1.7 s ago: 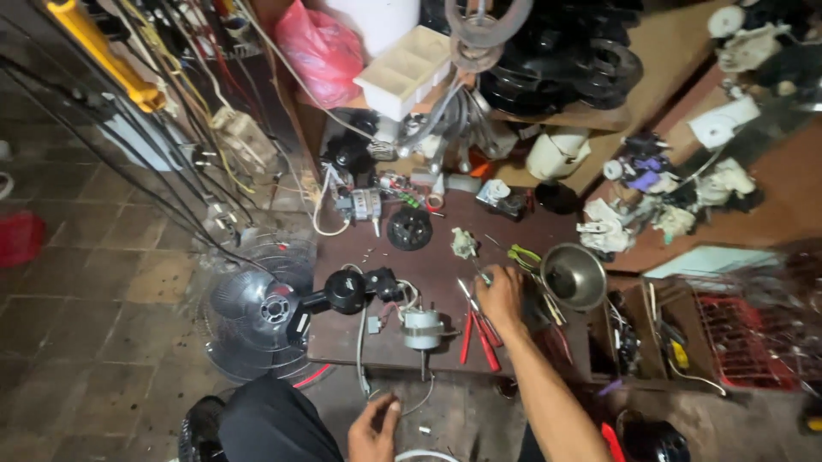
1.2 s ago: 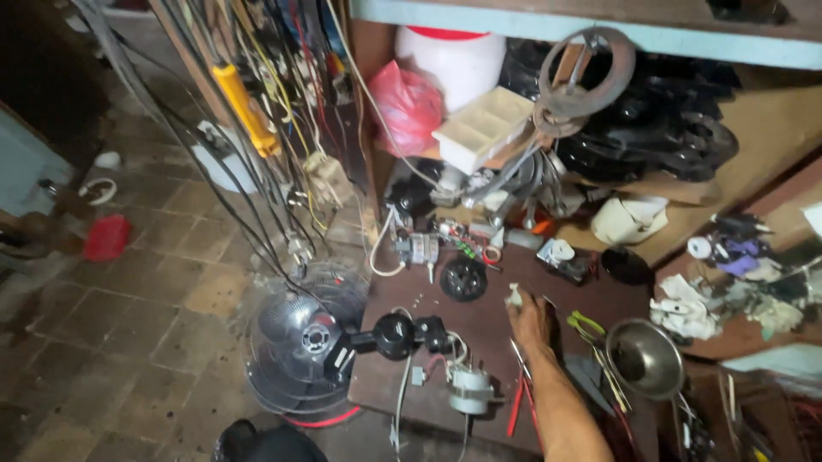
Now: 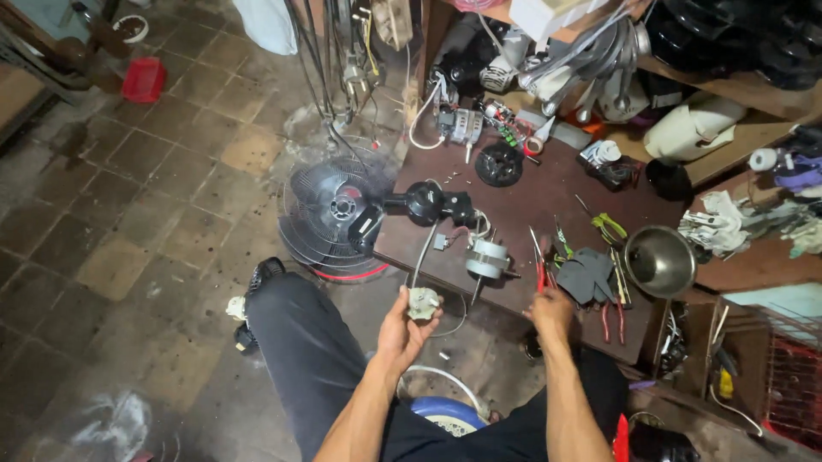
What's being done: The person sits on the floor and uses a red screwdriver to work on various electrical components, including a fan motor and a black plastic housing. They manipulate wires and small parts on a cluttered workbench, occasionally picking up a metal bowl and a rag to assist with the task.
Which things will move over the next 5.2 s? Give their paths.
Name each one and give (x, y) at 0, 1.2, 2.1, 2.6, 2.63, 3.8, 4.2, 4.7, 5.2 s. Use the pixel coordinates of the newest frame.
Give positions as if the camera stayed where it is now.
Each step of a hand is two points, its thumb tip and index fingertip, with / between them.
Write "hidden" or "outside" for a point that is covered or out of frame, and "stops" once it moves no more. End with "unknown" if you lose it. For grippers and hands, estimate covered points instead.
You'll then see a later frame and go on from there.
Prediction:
off-white plastic gearbox: (424, 304) (426, 307) (435, 324) (438, 316) (438, 314) (461, 273) (466, 282) (475, 269) (431, 264)
red toothbrush: (541, 278) (466, 327) (462, 322) (463, 320) (463, 318) (523, 278) (501, 289) (523, 285) (494, 306)
left hand: (406, 287)/(429, 293) (414, 286)/(429, 309) (425, 293)/(441, 322) (424, 284)/(437, 306) (424, 284)/(435, 303) (445, 265)/(465, 257) (449, 267)/(469, 267) (488, 297)/(485, 269) (443, 283)/(436, 257)
right hand: (536, 296)/(539, 290) (479, 334)/(482, 339) (479, 322)/(484, 325) (483, 321)/(492, 326) (484, 319)/(493, 324) (536, 287)/(536, 301) (519, 297)/(520, 309) (541, 298)/(540, 313) (512, 315)/(518, 329)

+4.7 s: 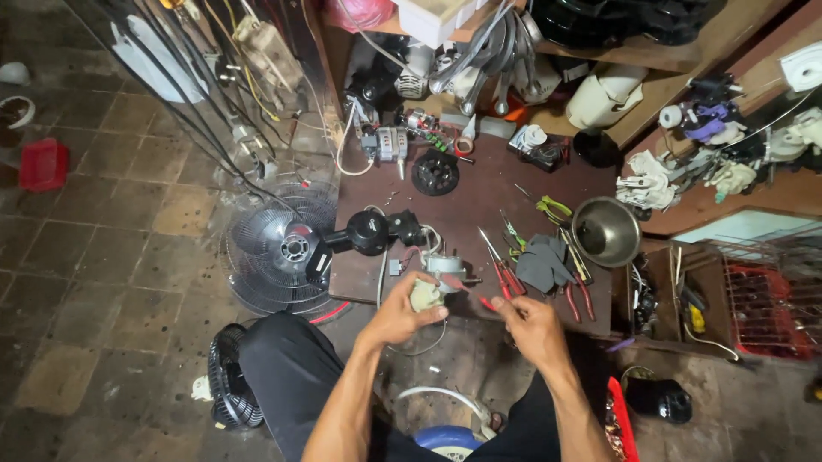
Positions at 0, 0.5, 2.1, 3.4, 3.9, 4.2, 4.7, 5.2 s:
off-white plastic gearbox: (425, 295) (383, 302) (398, 315) (477, 187) stops
red toothbrush: (478, 296) (455, 324) (470, 291) hidden hidden hidden (479, 312) (405, 325)
round black plastic housing: (434, 173) (434, 173) (434, 173) (439, 164) (441, 162) (427, 173) (388, 252) (355, 331)
left hand: (445, 319)/(437, 289) (399, 315)/(385, 290) (398, 336)/(404, 304) (453, 190)/(429, 166) (443, 170)/(428, 161) (417, 171)/(426, 173) (374, 248)/(392, 244) (342, 335)/(349, 340)
right hand: (498, 305)/(501, 320) (474, 329)/(484, 341) (489, 300)/(495, 321) unknown

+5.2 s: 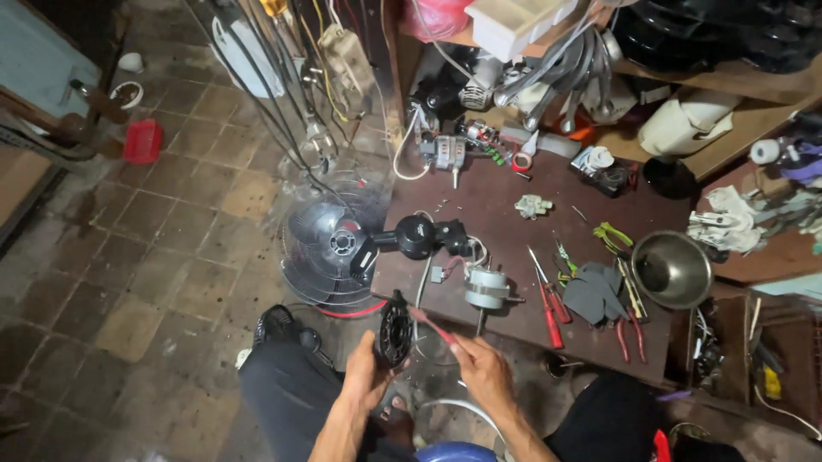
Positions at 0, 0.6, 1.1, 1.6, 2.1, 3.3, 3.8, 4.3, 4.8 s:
red toothbrush: (443, 334) (431, 340) (433, 323) (437, 324) (436, 333) (433, 344) (433, 357) (449, 341) (443, 358)
round black plastic housing: (394, 331) (394, 333) (398, 343) (398, 341) (399, 333) (394, 313) (389, 314) (396, 314) (389, 312)
left hand: (381, 333)/(388, 339) (369, 318)/(399, 319) (384, 312)/(413, 321) (383, 310)/(418, 323) (394, 305)/(412, 317) (378, 296)/(398, 297) (367, 294)/(397, 295) (378, 298)/(406, 293) (370, 297)/(393, 286)
right hand: (456, 346)/(453, 332) (446, 357)/(445, 339) (450, 333)/(446, 322) (454, 336)/(449, 325) (449, 346)/(445, 339) (446, 358)/(443, 347) (451, 366)/(447, 353) (461, 354)/(458, 350) (457, 368)/(452, 362)

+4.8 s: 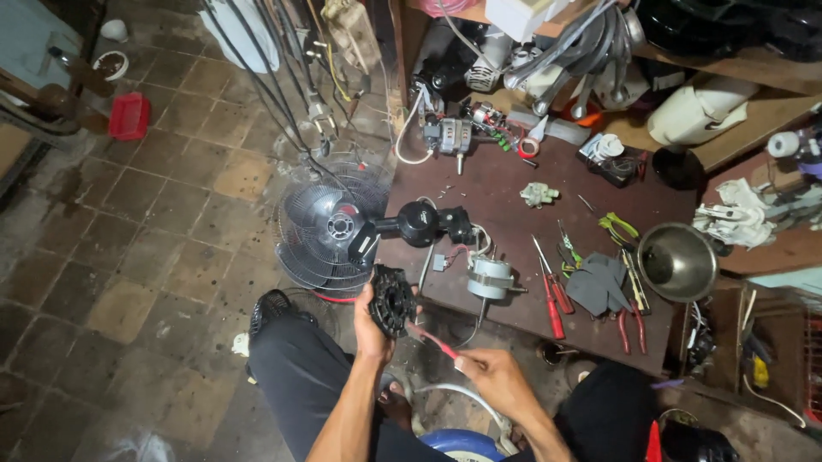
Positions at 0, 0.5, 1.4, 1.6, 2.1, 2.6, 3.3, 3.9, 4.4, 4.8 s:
red toothbrush: (444, 346) (434, 339) (443, 318) (442, 319) (458, 306) (464, 311) (455, 341) (476, 333) (463, 338) (463, 335)
round black plastic housing: (392, 302) (400, 302) (411, 303) (415, 303) (423, 314) (426, 329) (424, 314) (412, 305) (424, 312) (427, 318)
left hand: (370, 284)/(394, 272) (374, 282)/(413, 281) (385, 287)/(401, 269) (387, 288)/(411, 268) (393, 286)/(436, 285) (408, 287)/(449, 307) (401, 283)/(435, 289) (382, 281)/(427, 278) (410, 294)/(429, 278) (420, 290)/(443, 295)
right hand: (459, 357)/(453, 350) (452, 353)/(447, 338) (453, 337)/(456, 319) (457, 336)/(460, 318) (471, 327)/(475, 310) (478, 329)/(478, 314) (472, 355)/(469, 346) (488, 352)/(488, 339) (475, 352)/(475, 340) (489, 352)/(476, 335)

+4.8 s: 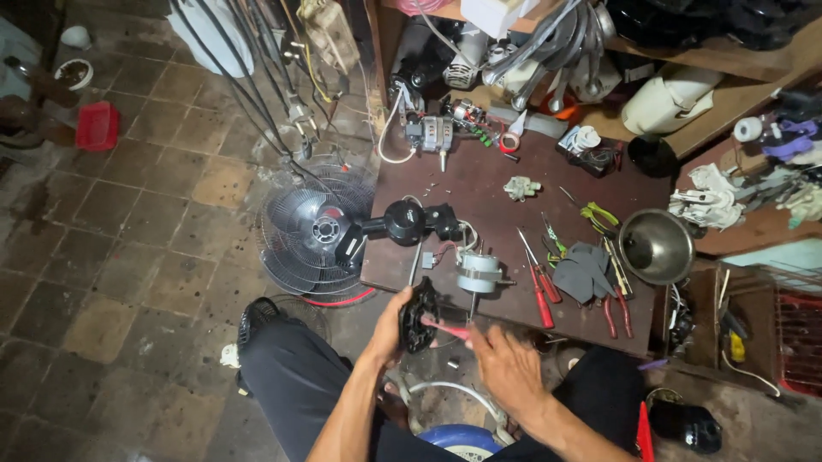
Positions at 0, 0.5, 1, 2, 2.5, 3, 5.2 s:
red toothbrush: (456, 331) (469, 338) (445, 344) (456, 328) (461, 307) (456, 311) (554, 341)
round black plastic housing: (419, 317) (403, 305) (400, 302) (401, 310) (410, 311) (415, 312) (488, 172)
left hand: (410, 289)/(433, 293) (378, 286)/(409, 277) (374, 283)/(417, 283) (366, 284)/(407, 278) (384, 288)/(425, 283) (387, 288)/(424, 281) (504, 160)/(486, 146)
right hand: (482, 347)/(468, 330) (479, 345)/(458, 347) (468, 357)/(463, 341) (462, 350)/(461, 335) (473, 326)/(474, 313) (468, 326)/(467, 313) (565, 352)/(542, 345)

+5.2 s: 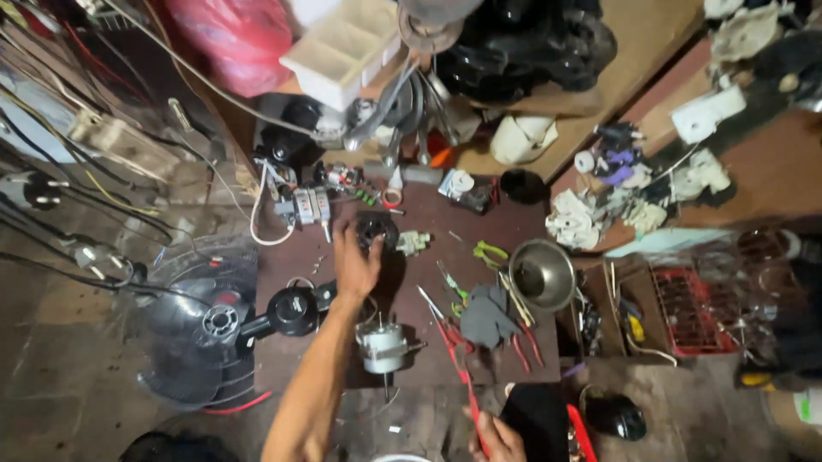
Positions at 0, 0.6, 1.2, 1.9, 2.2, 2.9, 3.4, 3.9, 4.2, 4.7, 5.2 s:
red toothbrush: (473, 404) (400, 440) outside outside (351, 439) (256, 385) (363, 393) (457, 363) (433, 343) stops
silver fan motor: (383, 348) (383, 348) (383, 348) (383, 348) (383, 348) (383, 348) (383, 348) (385, 348) (379, 336) (371, 340) (349, 350)
left hand: (377, 235)/(359, 219) (352, 434)/(335, 402) (302, 444)/(301, 434) (319, 444)/(329, 454) (296, 460)/(287, 430) outside (295, 414)/(331, 436) (424, 368)/(372, 369) (419, 351)/(345, 343) (404, 363)/(352, 338) (368, 374)/(349, 348)
right hand: (484, 416)/(463, 410) (416, 460)/(408, 444) outside outside outside/(360, 442) (275, 389)/(270, 396) (372, 418)/(367, 418) (461, 392)/(464, 372) (435, 370)/(443, 346) (508, 356)/(532, 340) (515, 363)/(513, 362)

